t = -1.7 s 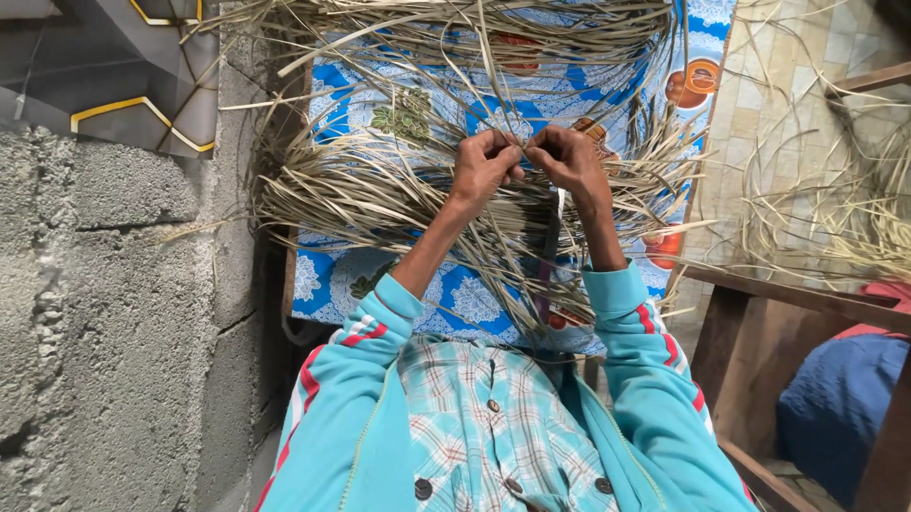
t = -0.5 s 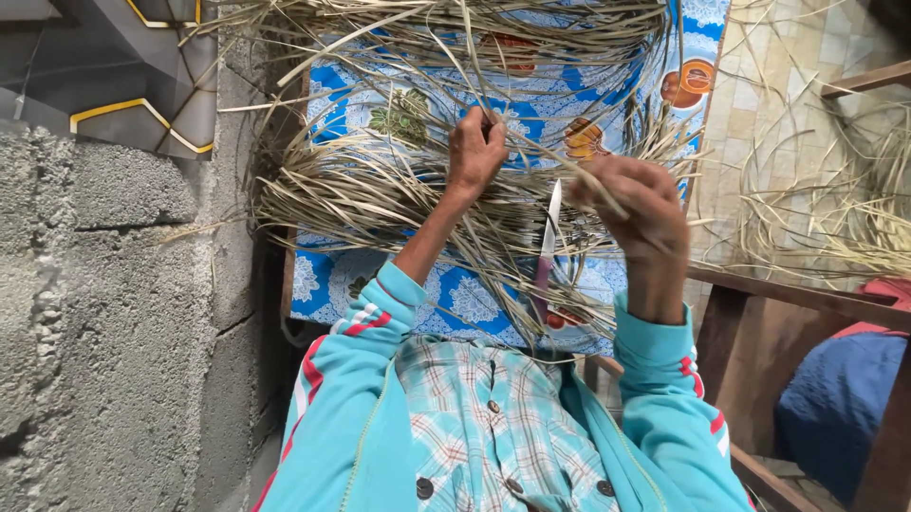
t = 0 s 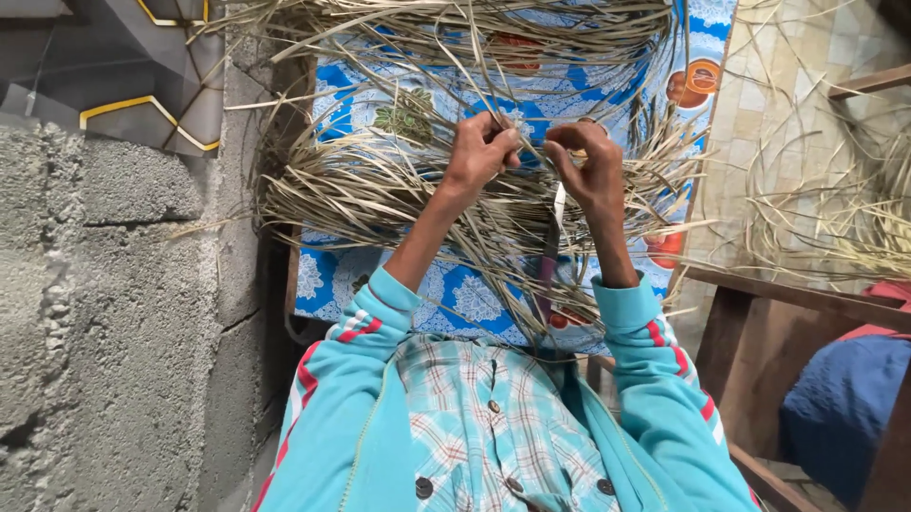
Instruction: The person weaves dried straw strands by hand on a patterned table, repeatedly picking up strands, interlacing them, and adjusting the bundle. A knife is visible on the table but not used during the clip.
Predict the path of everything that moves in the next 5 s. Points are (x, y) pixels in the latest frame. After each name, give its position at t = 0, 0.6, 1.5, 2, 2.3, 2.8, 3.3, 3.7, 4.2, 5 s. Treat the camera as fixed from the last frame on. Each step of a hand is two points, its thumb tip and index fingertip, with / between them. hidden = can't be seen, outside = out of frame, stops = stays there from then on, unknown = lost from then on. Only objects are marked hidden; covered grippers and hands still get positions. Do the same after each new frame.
small bunch of split straw strands: (524, 142) (526, 139) (532, 142) (532, 141) (535, 144) (539, 146) (540, 147) (542, 146) (543, 148) (540, 156)
left hand: (516, 133)/(518, 132) (529, 142)/(531, 142) (536, 147)/(535, 148) (538, 153)/(536, 149) (535, 147)/(541, 140) (525, 152)/(536, 139) (530, 154)/(532, 147) (529, 151)/(535, 147) (532, 152)/(535, 147) (525, 161)/(529, 159)
right hand: (544, 143)/(548, 140) (527, 154)/(531, 132) (530, 165)/(536, 134) (526, 163)/(524, 137) (525, 156)/(528, 130) (529, 154)/(534, 127) (525, 159)/(530, 137) (528, 158)/(530, 141) (532, 160)/(534, 143) (530, 164)/(530, 151)

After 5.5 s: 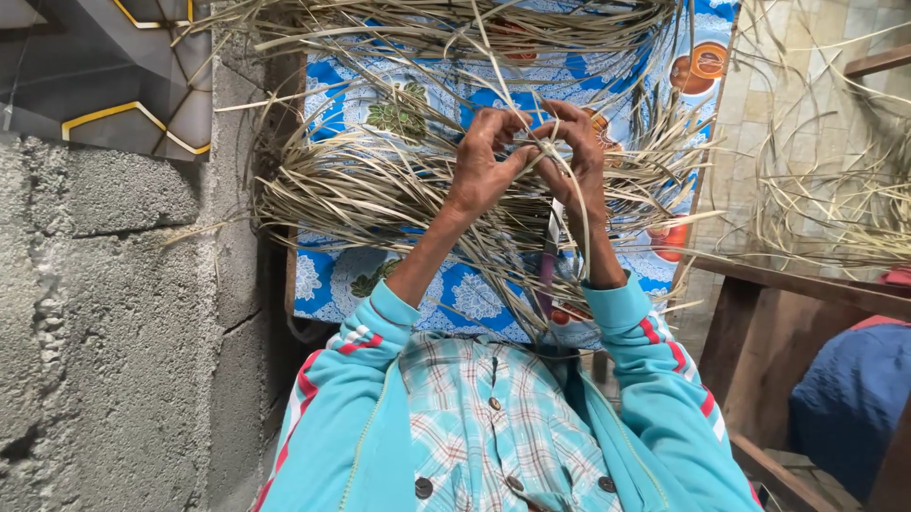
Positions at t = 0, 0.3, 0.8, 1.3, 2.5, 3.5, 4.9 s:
small bunch of split straw strands: (545, 145) (566, 136) (568, 139) (575, 154) (618, 144) (547, 153) (531, 101)
left hand: (534, 151)/(527, 130) (550, 155)/(554, 112) (553, 160)/(562, 130) (563, 169)/(573, 164) (542, 153)/(535, 164) (533, 148)/(534, 156) (377, 23)/(373, 12)
right hand: (528, 150)/(533, 139) (548, 123)/(543, 126) (551, 131)/(550, 112) (548, 134)/(541, 144) (797, 96)/(770, 125) (584, 135)/(549, 132) (656, 137)/(645, 140)

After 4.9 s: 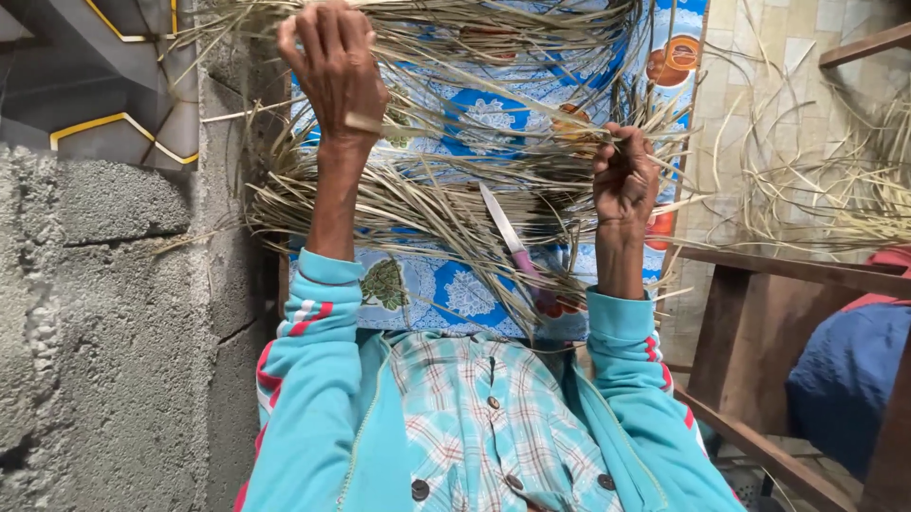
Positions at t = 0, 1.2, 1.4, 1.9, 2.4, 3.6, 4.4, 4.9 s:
small bunch of split straw strands: (512, 100) (555, 150) (557, 150) (556, 159) (564, 155) (563, 160) (552, 178) (540, 152)
left hand: (358, 30)/(354, 19) (537, 167)/(546, 161) (535, 166)/(549, 156) (531, 171)/(537, 177) (554, 173)/(553, 158) (546, 164)/(561, 175) (543, 184)/(550, 192) (534, 150)/(540, 163)
right hand: (636, 129)/(626, 133) (563, 152)/(555, 148) (571, 149)/(561, 148) (581, 145)/(576, 145) (590, 141)/(583, 148) (615, 128)/(588, 142) (851, 106)/(814, 104) (697, 115)/(732, 106)

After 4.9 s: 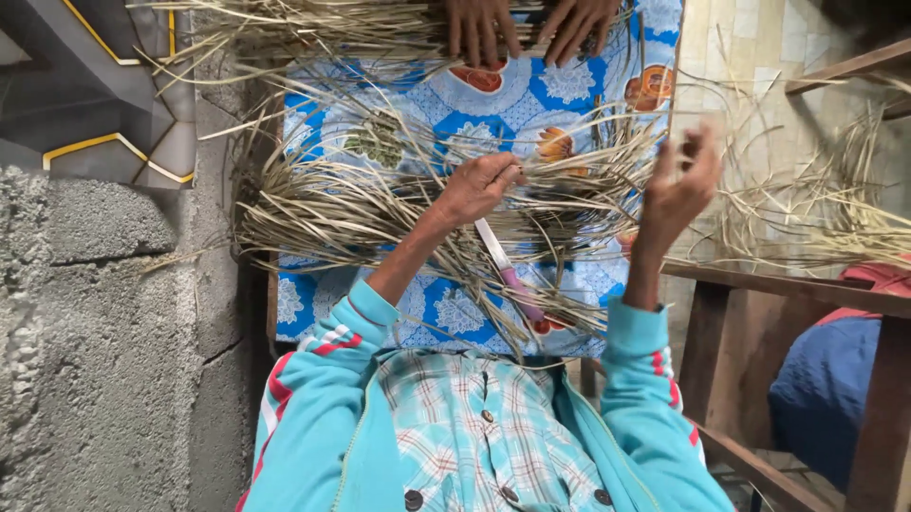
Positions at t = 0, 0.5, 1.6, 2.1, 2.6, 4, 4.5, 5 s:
small bunch of split straw strands: (524, 171) (524, 145) (522, 129) (534, 114) (504, 60) (465, 36) hidden hidden
left hand: (518, 169)/(523, 182) (515, 142)/(519, 158) (509, 142)/(510, 151) (509, 100)/(498, 115) (425, 19)/(406, 34) (294, 25)/(298, 30) (302, 45)/(291, 23) (306, 70)/(271, 36)
right hand: (669, 137)/(700, 129) (547, 159)/(523, 154) (544, 130)/(523, 129) (582, 132)/(580, 136) (646, 82)/(642, 95) (640, 35)/(667, 13) (632, 82)/(650, 50) (604, 162)/(611, 142)

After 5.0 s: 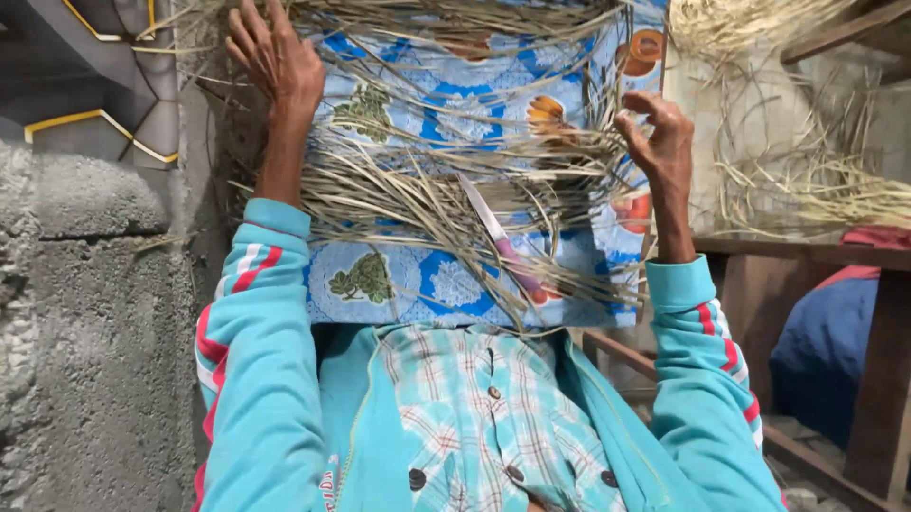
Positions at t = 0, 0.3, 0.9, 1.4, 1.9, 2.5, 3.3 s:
knife with purple handle: (500, 236) (500, 236) (500, 236) (500, 236) (506, 242) (524, 226) (532, 205)
single dried straw strip: hidden hidden hidden (513, 272) (512, 245) (503, 216) (521, 200)
left hand: (304, 29)/outside (359, 78)/(347, 47) (445, 238)/(449, 219) (504, 268)/(512, 258) (509, 235)/(511, 234) (495, 219)/(495, 203) (516, 203)/(519, 197)
right hand: (618, 115)/(625, 95) (569, 201)/(570, 197) (550, 273)/(558, 254) (516, 276)/(515, 270) (524, 250)/(524, 243) (522, 233)/(513, 218) (525, 197)/(521, 209)

